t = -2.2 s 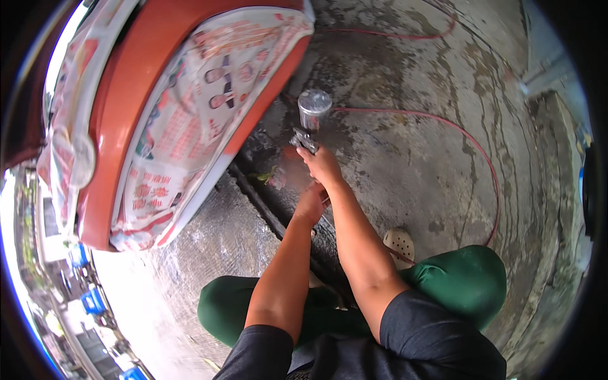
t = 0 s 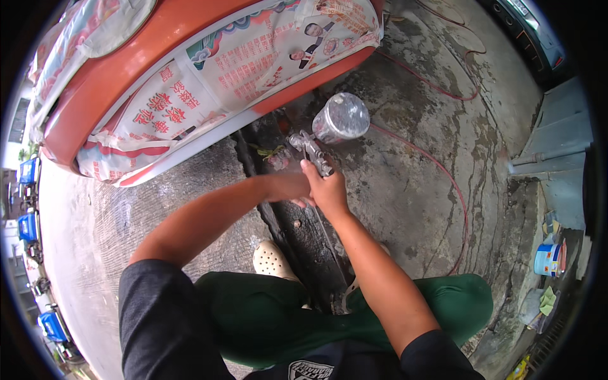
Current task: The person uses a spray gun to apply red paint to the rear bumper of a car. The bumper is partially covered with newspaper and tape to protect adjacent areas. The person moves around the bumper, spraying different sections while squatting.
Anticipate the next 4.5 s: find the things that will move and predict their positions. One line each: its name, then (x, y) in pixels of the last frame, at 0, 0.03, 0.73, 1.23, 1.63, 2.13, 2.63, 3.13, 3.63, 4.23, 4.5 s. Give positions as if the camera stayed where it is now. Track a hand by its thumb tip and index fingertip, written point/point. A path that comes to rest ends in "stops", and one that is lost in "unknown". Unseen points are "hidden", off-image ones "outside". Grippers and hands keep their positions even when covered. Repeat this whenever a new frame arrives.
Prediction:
metal spray gun with paint cup: (319, 142) (319, 145) (297, 187) (332, 181) (289, 188) (293, 188) (262, 214) (296, 202) (337, 184) (292, 145) (306, 145)
red air hose: (447, 173) (446, 172) (414, 167) (413, 164) (403, 160) (402, 163) (401, 170) (412, 176) (414, 194) (397, 143) (396, 141)
left hand: (318, 196)/(324, 196) (317, 201)/(324, 199) (315, 211)/(323, 202) (333, 218)/(342, 212) (305, 216)/(311, 204) (306, 217)/(313, 205) (284, 233)/(290, 226) (318, 250)/(325, 242) (304, 249)/(312, 244) (393, 341)/(399, 321) (406, 323)/(402, 312)
right hand: (304, 163)/(310, 158) (302, 166)/(308, 160) (287, 206)/(290, 196) (313, 201)/(319, 187) (278, 209)/(280, 193) (276, 210)/(282, 194) (263, 230)/(260, 216) (292, 219)/(294, 207) (313, 207)/(323, 194) (265, 175)/(275, 172) (279, 175)/(288, 172)

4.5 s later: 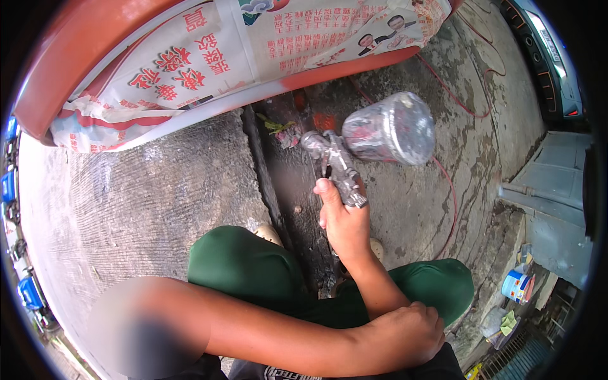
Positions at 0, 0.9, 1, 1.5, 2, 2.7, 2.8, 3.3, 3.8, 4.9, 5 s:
metal spray gun with paint cup: (355, 152) (337, 159) (337, 157) (384, 155) (412, 147) (458, 129) (448, 122) (414, 138) (385, 156) (388, 166) (394, 161)
red air hose: (450, 180) (449, 177) (452, 179) (466, 195) (481, 197) (495, 195) (495, 199) (496, 191) (487, 168) (489, 174) (491, 175)
left hand: (421, 340)/(418, 330) (418, 328)/(418, 318) (417, 327)/(417, 317) (421, 330)/(422, 322) (434, 322)/(433, 312) (484, 276)/(500, 264) (486, 283)/(498, 272) (495, 310)/(497, 296) (466, 291)/(469, 276) (475, 273)/(479, 260) (475, 271)/(479, 259)
right hand: (322, 182)/(326, 175) (308, 198)/(311, 190) (309, 197)/(311, 189) (353, 181)/(355, 177) (387, 169)/(380, 163) (443, 140)/(436, 137) (436, 138)/(434, 133) (412, 158)/(419, 143) (391, 168)/(394, 148) (397, 181)/(400, 161) (400, 177)/(404, 157)

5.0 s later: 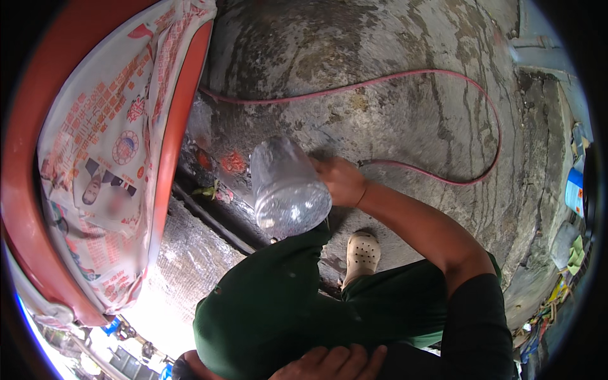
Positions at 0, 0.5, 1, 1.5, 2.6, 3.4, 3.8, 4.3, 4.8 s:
metal spray gun with paint cup: (288, 185) (307, 90) (284, 99) (326, 41) (347, 16) (369, 17) (350, 55) (361, 50) (359, 20)
red air hose: (471, 81) (480, 85) (486, 93) (496, 99) (503, 97) (507, 90) (483, 82) (480, 78) (456, 55)
left hand: (355, 373)/(381, 349) (346, 372)/(380, 346) (339, 368)/(375, 340) (345, 366)/(376, 340) (362, 375)/(390, 348) (303, 227)/(320, 198) (372, 163)/(379, 155) (367, 144)/(371, 144) (366, 147)/(364, 151)
right hand: (314, 189)/(296, 171) (292, 130)/(297, 113) (281, 137)/(281, 119) (308, 65)/(310, 60) (329, 34)/(324, 38) (339, 52)/(347, 52) (335, 85)/(335, 92) (343, 77)/(339, 82) (326, 68)/(334, 70)

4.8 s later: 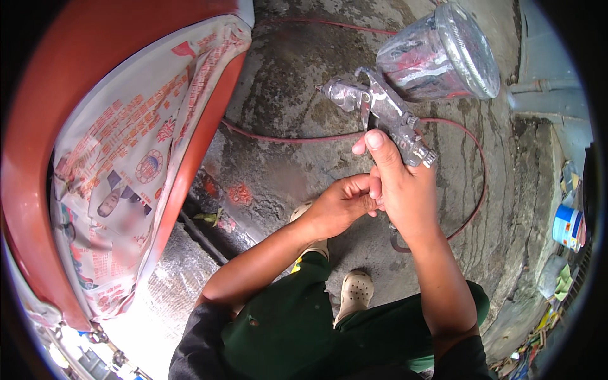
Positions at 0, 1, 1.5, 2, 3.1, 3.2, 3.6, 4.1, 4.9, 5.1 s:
metal spray gun with paint cup: (397, 93) (372, 70) (317, 142) (274, 200) (308, 211) (336, 210) hidden hidden hidden hidden
red air hose: (469, 133) (455, 132) (400, 142) (382, 157) (445, 103) (490, 96) hidden hidden hidden hidden
left hand: (381, 199)/(378, 202) (372, 194)/(378, 186) (351, 238)/(345, 233) (318, 265)/(325, 249) (332, 255)/(343, 239) (325, 264)/(334, 247) outside/(286, 368) (375, 373)/(321, 346) (412, 353)/(359, 349) (411, 352)/(359, 348)
right hand: (366, 134)/(367, 132) (348, 102)/(344, 114) (297, 205)/(309, 195) (260, 256)/(274, 232) (296, 267)/(308, 246) (312, 280)/(327, 252) unknown

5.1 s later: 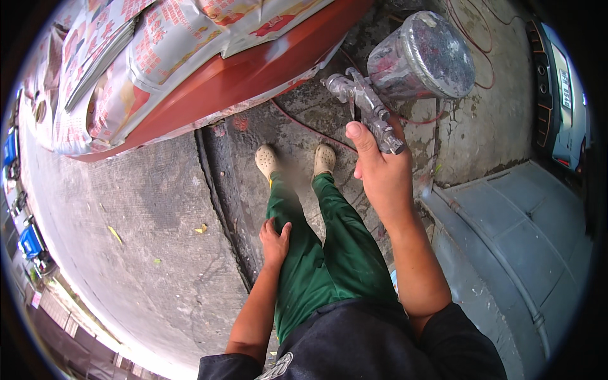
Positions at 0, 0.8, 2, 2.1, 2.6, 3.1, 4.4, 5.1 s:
metal spray gun with paint cup: (382, 91) (353, 39) (342, 42) (342, 43) (360, 47) (371, 60) (372, 95) (310, 157)
red air hose: (321, 134) (337, 170) (323, 187) (323, 187) (323, 185) (327, 184) (306, 193) (270, 202)
left hand: (289, 225)/(271, 218) (291, 225)/(275, 218) (292, 224)/(276, 218) (292, 224)/(277, 218) (293, 224)/(277, 218) (293, 224)/(277, 217) (293, 224)/(277, 217) (340, 249)/(338, 236)
right hand: (351, 125)/(357, 120) (332, 65)/(335, 79) (323, 70)/(329, 79) (324, 67)/(330, 78) (340, 77)/(347, 87) (346, 86)/(352, 96) (350, 130)/(352, 135) (300, 197)/(309, 185)

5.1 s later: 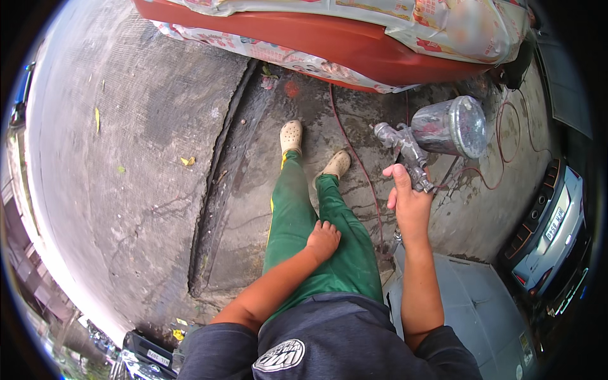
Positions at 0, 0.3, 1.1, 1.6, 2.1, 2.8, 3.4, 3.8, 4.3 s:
metal spray gun with paint cup: (420, 142) (381, 134) (327, 102) (384, 180) (430, 181) (430, 146) (423, 145) stops
red air hose: (357, 157) (339, 132) (374, 166) (341, 129) (403, 158) (399, 157) (389, 158) (385, 157) (380, 155)
left hand: (333, 245)/(335, 232) (340, 261)/(350, 246) (311, 257)/(321, 241) (305, 283)/(322, 271) (341, 269)/(354, 257) (390, 246)/(388, 243) (391, 236)/(393, 233) (391, 227)/(394, 224) (391, 227)/(395, 224)
right hand: (396, 165)/(397, 163) (355, 157)/(360, 151) (292, 127)/(306, 120) (353, 195)/(369, 176) (417, 191)/(422, 180) (421, 152)/(416, 147) (411, 151)/(410, 145) (403, 148)/(401, 145) (408, 147)/(406, 142)

